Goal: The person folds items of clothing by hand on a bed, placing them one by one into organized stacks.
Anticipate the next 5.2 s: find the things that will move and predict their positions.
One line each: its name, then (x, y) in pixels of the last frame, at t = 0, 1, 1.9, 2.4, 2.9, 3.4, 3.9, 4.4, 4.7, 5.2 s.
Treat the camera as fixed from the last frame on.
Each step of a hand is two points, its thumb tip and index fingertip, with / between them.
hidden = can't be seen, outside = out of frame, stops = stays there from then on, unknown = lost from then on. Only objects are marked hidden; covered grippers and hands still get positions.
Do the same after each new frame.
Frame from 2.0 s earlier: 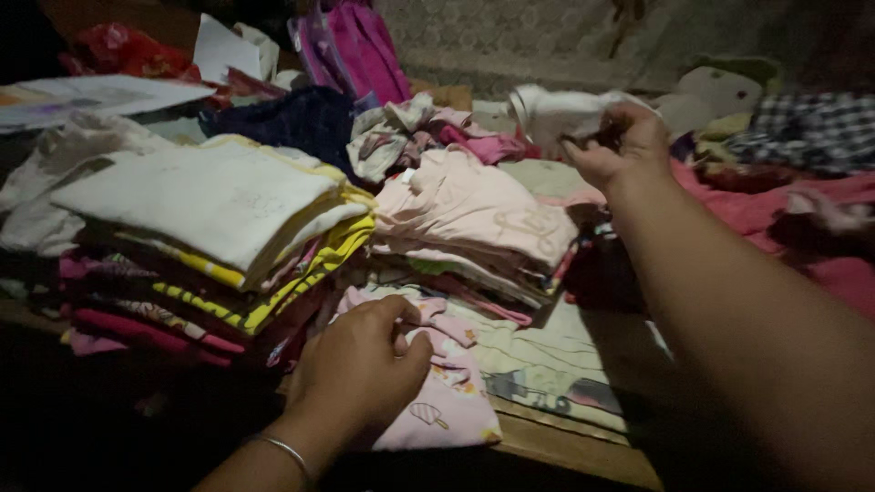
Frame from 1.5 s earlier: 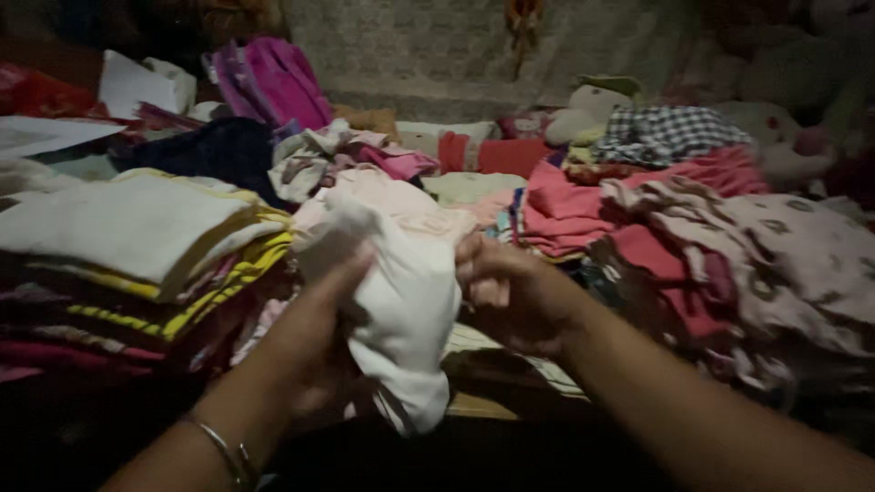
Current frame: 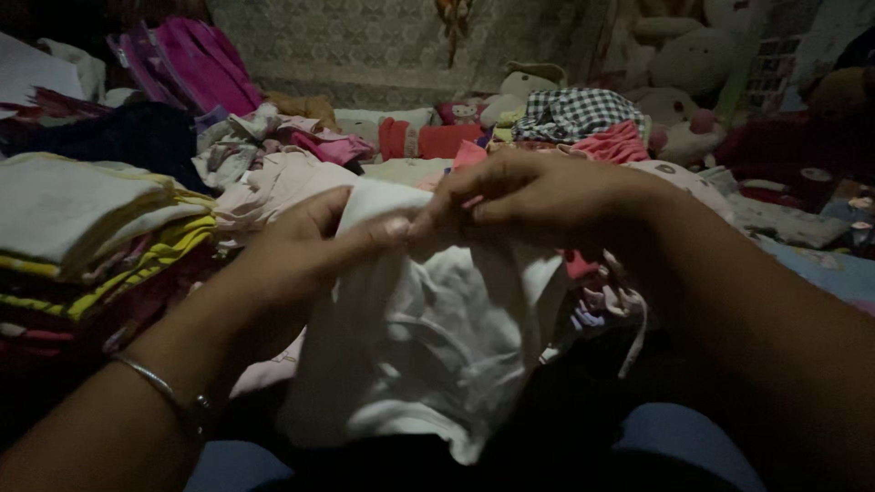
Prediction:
small white garment: (424, 328) (308, 161) (315, 198) stops
left hand: (400, 233)/(402, 239) (270, 302)/(270, 289) (283, 310)/(284, 303) (283, 313)/(282, 307) (306, 266)/(310, 263) (347, 187)/(323, 154) (346, 198)/(329, 168) (342, 199)/(366, 179) (349, 186)/(344, 165) (283, 158)/(273, 145)
right hand: (478, 221)/(438, 226) (345, 92)/(313, 68) (380, 203)/(383, 181) (330, 219)/(361, 178) (397, 324)/(400, 290) (432, 302)/(441, 261) (426, 304)/(434, 264) (422, 302)/(430, 267) (421, 305)/(428, 272) (420, 306)/(428, 276)

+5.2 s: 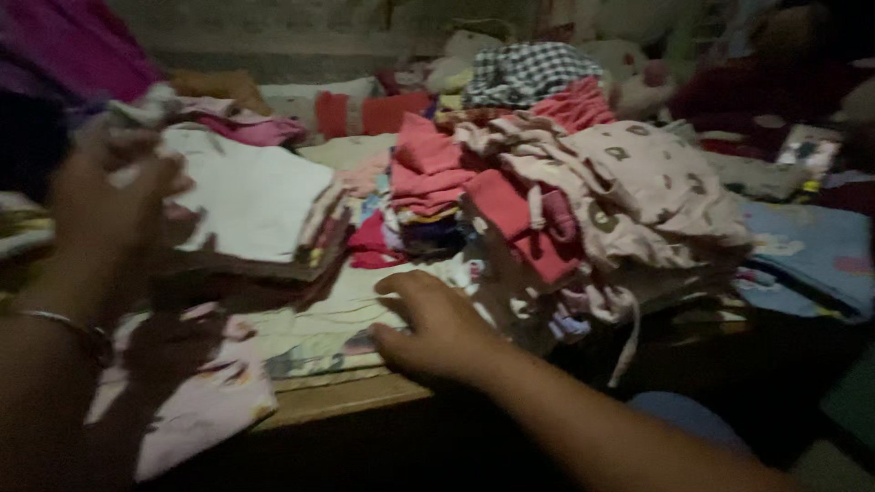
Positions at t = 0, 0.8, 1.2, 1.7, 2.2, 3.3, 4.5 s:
pink ice-cream print garment: (185, 390) (166, 367) (184, 351) (223, 343) (301, 359) (300, 373) (302, 373)
left hand: (171, 163)/(156, 146) (249, 434)/(222, 418) (232, 385)/(198, 415) (220, 325)/(203, 313) (303, 292)/(303, 314) (313, 306)/(304, 325) (316, 304)/(309, 319)
right hand: (376, 334)/(384, 293) (378, 345)/(383, 312) (381, 344)/(386, 311) (384, 345)/(392, 317) stops

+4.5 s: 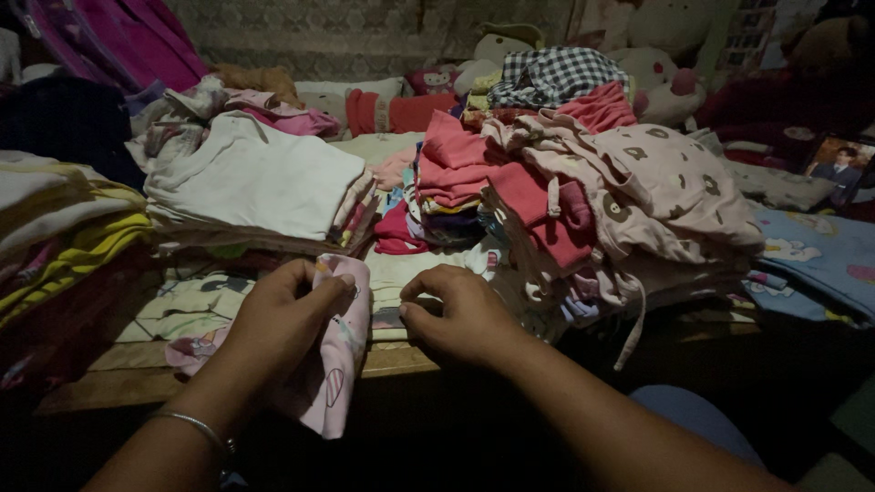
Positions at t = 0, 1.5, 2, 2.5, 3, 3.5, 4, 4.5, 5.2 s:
pink ice-cream print garment: (325, 348) (323, 351) (326, 349) (328, 351) (353, 346) (361, 239) (283, 224) (370, 337) (391, 342)
left hand: (344, 281)/(337, 295) (344, 283)/(337, 296) (344, 283)/(337, 294) (344, 282)/(335, 296) (350, 274)/(350, 288) (285, 251)/(302, 264) (234, 244)/(271, 235) (316, 309)/(271, 258) (383, 336)/(365, 298)
right hand: (406, 311)/(411, 299) (406, 313)/(411, 300) (406, 312)/(411, 299) (403, 287)/(407, 254) (385, 309)/(366, 274) (390, 175)/(364, 153) (368, 167)/(339, 148) (444, 288)/(447, 260) (440, 301)/(442, 257)

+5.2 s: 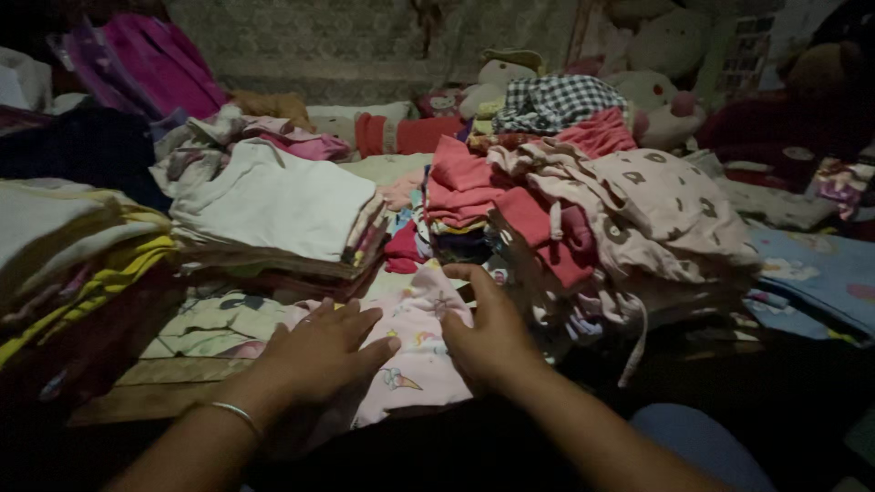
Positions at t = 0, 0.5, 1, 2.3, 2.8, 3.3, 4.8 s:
pink ice-cream print garment: (399, 355) (380, 361) stops
peach shorts: (402, 187) (402, 187) (402, 187) (379, 168) (350, 165) (411, 254) (362, 367)
left hand: (392, 350)/(373, 314) (299, 311)/(250, 255) (302, 314)/(221, 234) (301, 314)/(248, 242) (309, 323)/(240, 242) (422, 331)/(418, 249) (375, 168)/(391, 164)
right hand: (446, 315)/(447, 273) (403, 199)/(404, 185) (401, 165)/(404, 156) (391, 165)/(387, 164) (375, 168)/(356, 138) (455, 318)/(421, 294) (470, 326)/(451, 301)

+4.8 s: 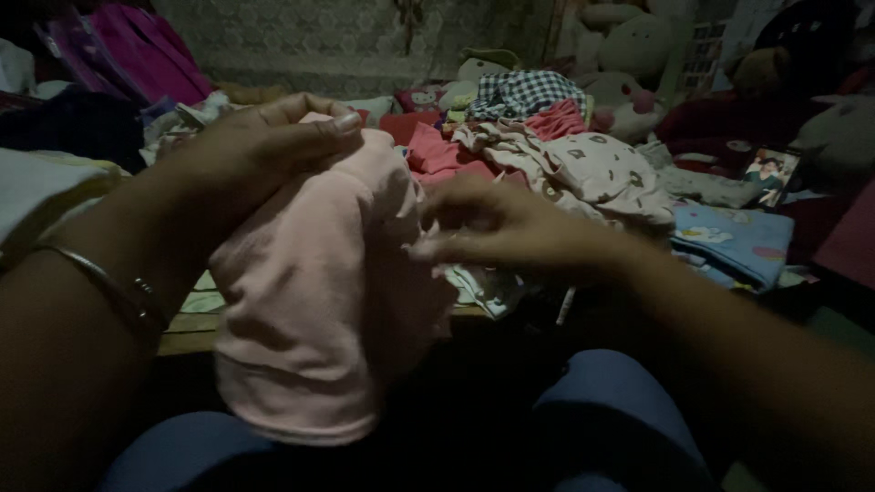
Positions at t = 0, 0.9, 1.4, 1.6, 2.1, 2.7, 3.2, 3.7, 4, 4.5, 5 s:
peach shorts: (335, 287) (413, 336) (412, 270) (396, 315) (406, 291) (438, 340) (438, 317) (411, 314) (391, 288) (443, 36) (499, 122)
left hand: (346, 123)/(362, 125) (329, 289)/(328, 275) (298, 215)/(287, 218) (287, 203)/(254, 218) (267, 183)/(274, 201) (413, 155)/(439, 201) (422, 238)/(406, 171) (391, 190)/(389, 168) (365, 186)/(360, 153) (269, 139)/(273, 144) (325, 175)/(327, 177)
right hand: (424, 255)/(411, 241) (526, 276)/(539, 277) (520, 191)/(510, 200) (539, 211)/(548, 238) (542, 183)/(559, 227) (426, 258)/(427, 192) (483, 240)/(453, 187) (446, 229)/(408, 134) (417, 198)/(390, 185) outside (567, 133)/(560, 119)

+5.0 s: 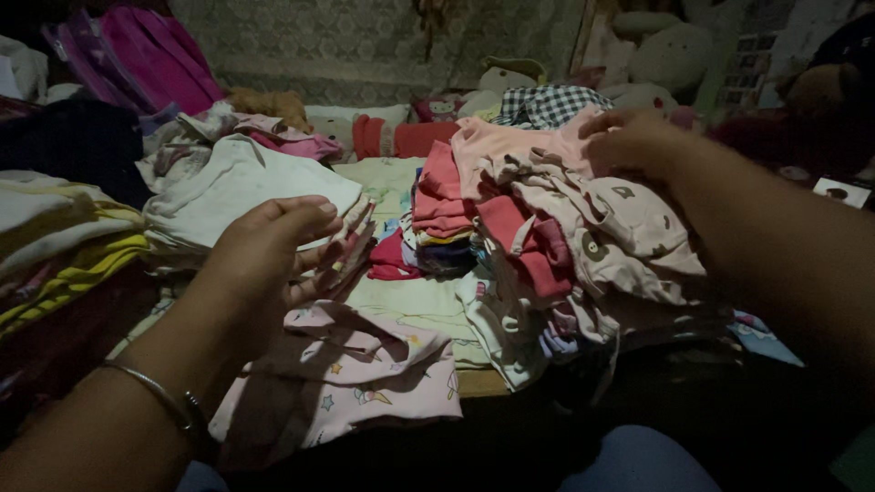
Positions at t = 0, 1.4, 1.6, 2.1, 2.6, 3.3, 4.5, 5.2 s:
left hand: (322, 212)/(326, 211) (336, 300)/(334, 288) (350, 312)/(349, 294) (349, 309)/(349, 316) (321, 290)/(316, 295) (358, 302)/(363, 318) outside (28, 143)/(5, 139)
right hand: (606, 161)/(597, 144) (400, 374)/(404, 365) (401, 373)/(406, 361) (397, 375)/(406, 363) (397, 375)/(408, 361) (398, 377)/(409, 363) (216, 254)/(202, 222) (246, 268)/(234, 202)

